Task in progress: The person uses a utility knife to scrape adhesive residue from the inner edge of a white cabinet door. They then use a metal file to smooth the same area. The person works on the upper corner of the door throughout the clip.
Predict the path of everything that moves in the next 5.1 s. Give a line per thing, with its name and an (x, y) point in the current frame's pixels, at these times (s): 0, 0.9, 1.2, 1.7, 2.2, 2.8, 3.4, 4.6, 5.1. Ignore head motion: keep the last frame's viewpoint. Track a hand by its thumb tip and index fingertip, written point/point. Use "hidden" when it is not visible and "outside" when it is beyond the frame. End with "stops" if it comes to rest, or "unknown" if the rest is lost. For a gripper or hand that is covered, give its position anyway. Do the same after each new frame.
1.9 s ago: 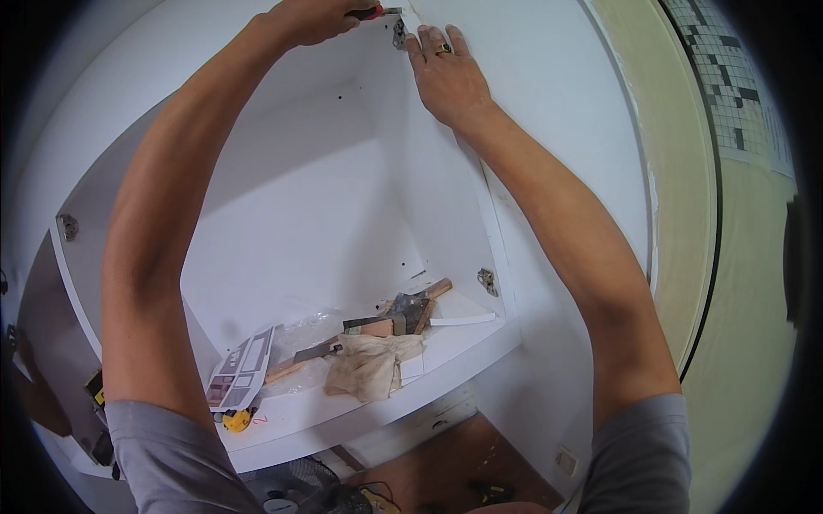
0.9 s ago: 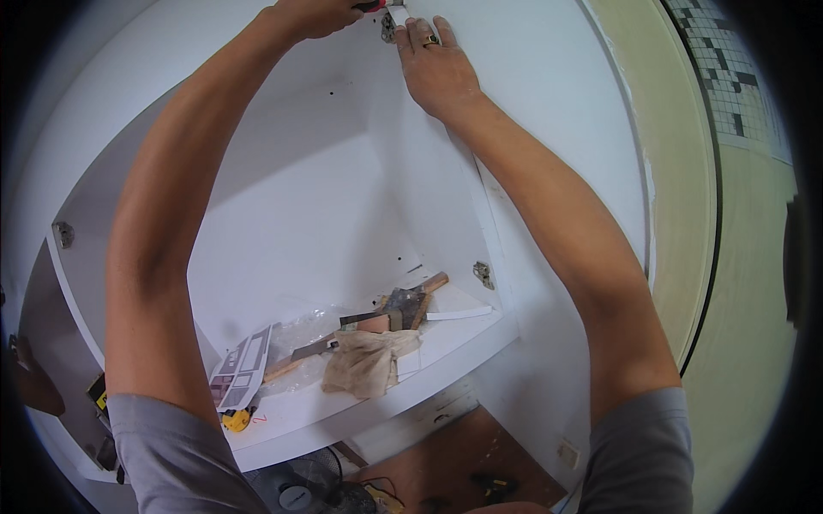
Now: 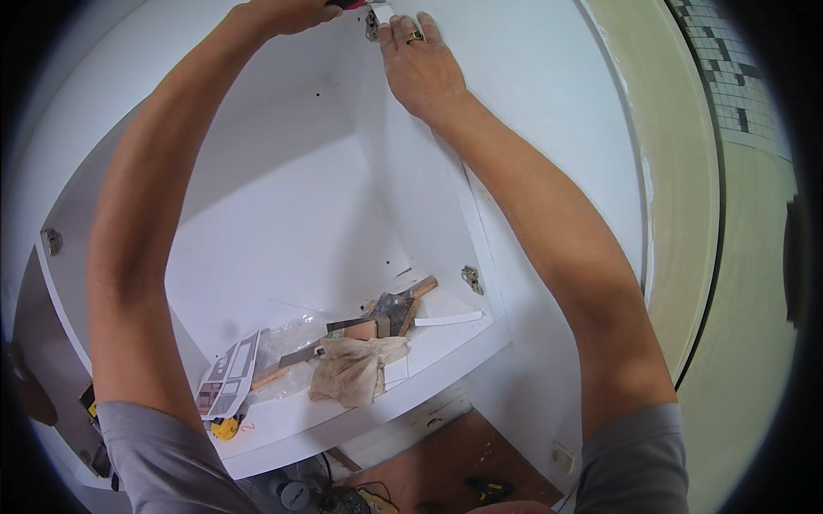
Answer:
right hand: (402, 54)/(392, 24) (402, 56)/(396, 27) (401, 58)/(395, 28) (398, 56)/(395, 29) (400, 60)/(397, 33) (403, 59)/(397, 32) (409, 62)/(399, 35) (407, 66)/(395, 40) (411, 61)/(408, 45)

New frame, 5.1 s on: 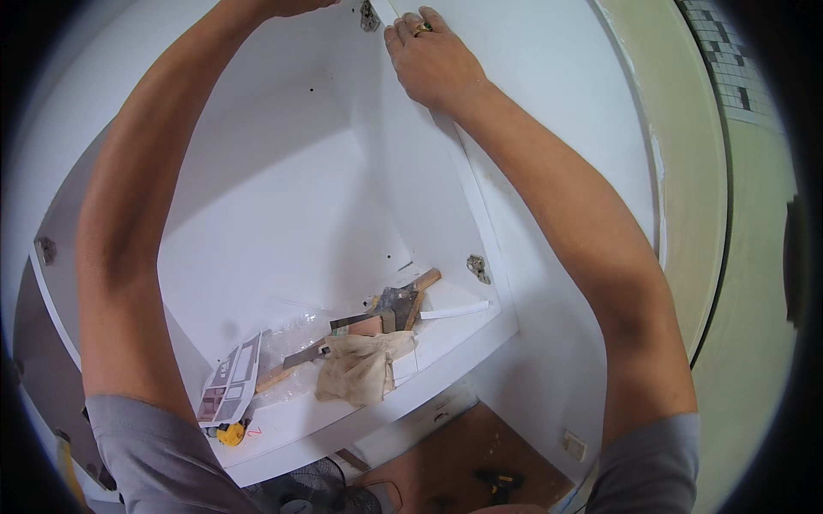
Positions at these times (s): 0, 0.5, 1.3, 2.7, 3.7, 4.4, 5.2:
red and black utility knife: outside outside outside outside (220, 45) hidden hidden
long white edge banding strip: (469, 177) (473, 170) (470, 173) (473, 166) (468, 142) (478, 126) (476, 123)
left hand: outside outside outside outside outside outside outside/(229, 3)
right hand: (409, 49)/(405, 33) (412, 50)/(400, 26) (408, 53)/(399, 29) (424, 53)/(407, 26) outside outside outside

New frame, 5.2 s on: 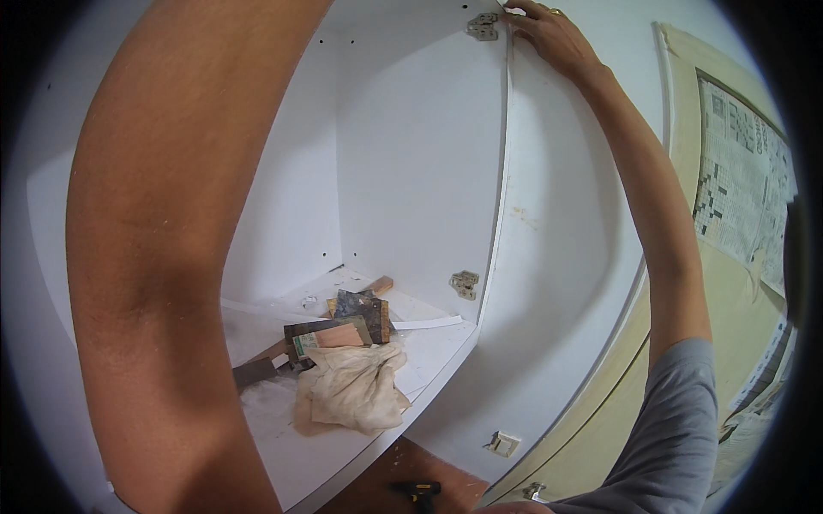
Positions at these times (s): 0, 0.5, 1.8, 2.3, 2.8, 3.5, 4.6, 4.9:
red and black utility knife: hidden hidden hidden hidden hidden (455, 39) (481, 29) (480, 24)
long white edge banding strip: (504, 161) (507, 160) (506, 164) (485, 180) (486, 206) (492, 163) stops
right hand: (524, 31)/(500, 18) (516, 28)/(509, 18) (540, 34)/(513, 17) (504, 37)/(499, 22) (525, 43)/(510, 32) (531, 22)/(500, 8) stops

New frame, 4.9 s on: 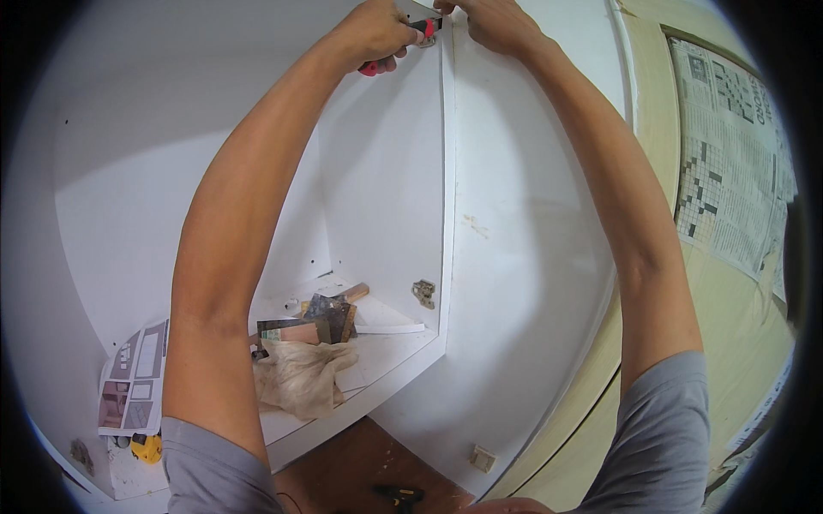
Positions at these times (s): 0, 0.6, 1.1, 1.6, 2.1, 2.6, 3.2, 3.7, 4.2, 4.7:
red and black utility knife: (414, 32) (384, 45) (389, 57) (395, 48) (414, 36) (398, 48) (393, 71) (400, 71) (359, 31) outside
left hand: (418, 37)/(404, 48) (414, 35)/(403, 44) (410, 44)/(394, 58) (410, 49)/(398, 56) (414, 37)/(410, 49) (420, 36)/(409, 48) (426, 61)/(401, 74) (415, 76)/(400, 80) (359, 43)/(349, 45) outside
right hand: (474, 12)/(445, 6) (469, 14)/(444, 9) (474, 17)/(449, 12) (472, 14)/(442, 4) (469, 12)/outside (471, 12)/(441, 2) (472, 17)/(448, 14) (464, 15)/(451, 14) (453, 49)/(447, 28) (454, 77)/(456, 51)

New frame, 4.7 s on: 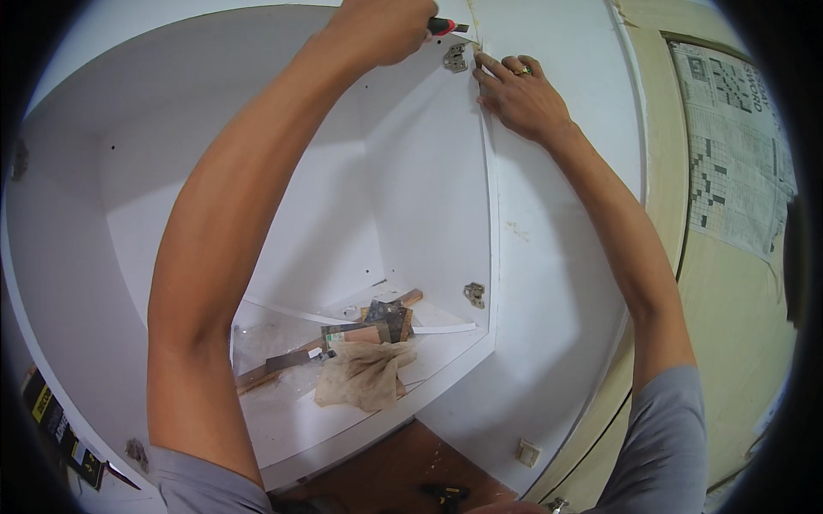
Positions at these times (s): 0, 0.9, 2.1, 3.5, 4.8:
red and black utility knife: (438, 26) (466, 28) hidden (462, 55) (460, 53)
left hand: (432, 28)/(408, 25) (460, 23)/(447, 14) (447, 30)/(441, 30) (441, 57)/(449, 43) (443, 57)/(447, 50)

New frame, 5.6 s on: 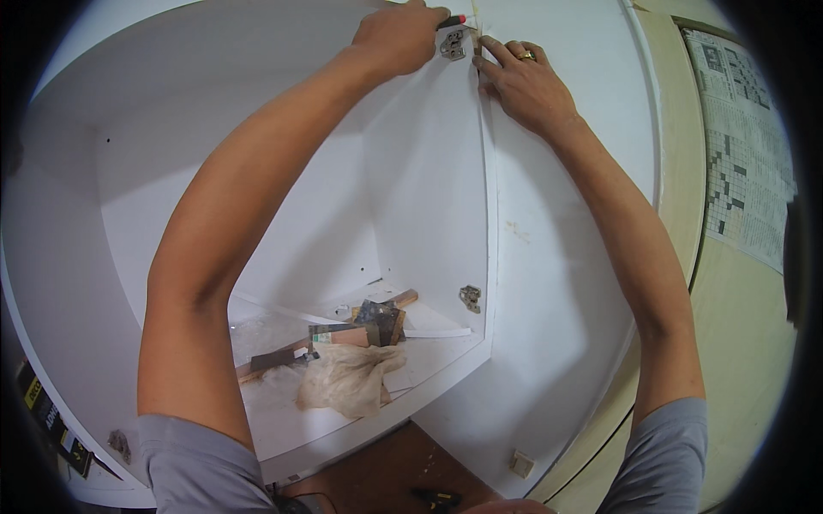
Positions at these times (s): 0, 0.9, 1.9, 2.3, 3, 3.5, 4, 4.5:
red and black utility knife: (450, 22) (388, 32) (384, 36) (382, 37) outside (459, 3) outside (336, 166)
long white edge banding strip: (491, 186) (494, 183) (491, 189) (490, 193) (481, 197) (482, 209) (478, 208) (483, 195)
left hand: (439, 28)/(445, 20) (421, 3)/outside (426, 6)/(414, 3) (428, 6)/outside (448, 25)/(433, 9) (457, 20)/(443, 10) (456, 14)/(434, 13) (374, 191)/(344, 198)
right hand: (488, 83)/(484, 61) (484, 28)/(486, 27) (463, 67)/(470, 35) (461, 57)/(465, 28) (470, 78)/(471, 38) (465, 93)/(466, 64) (449, 96)/(467, 56) (455, 69)/(464, 22)

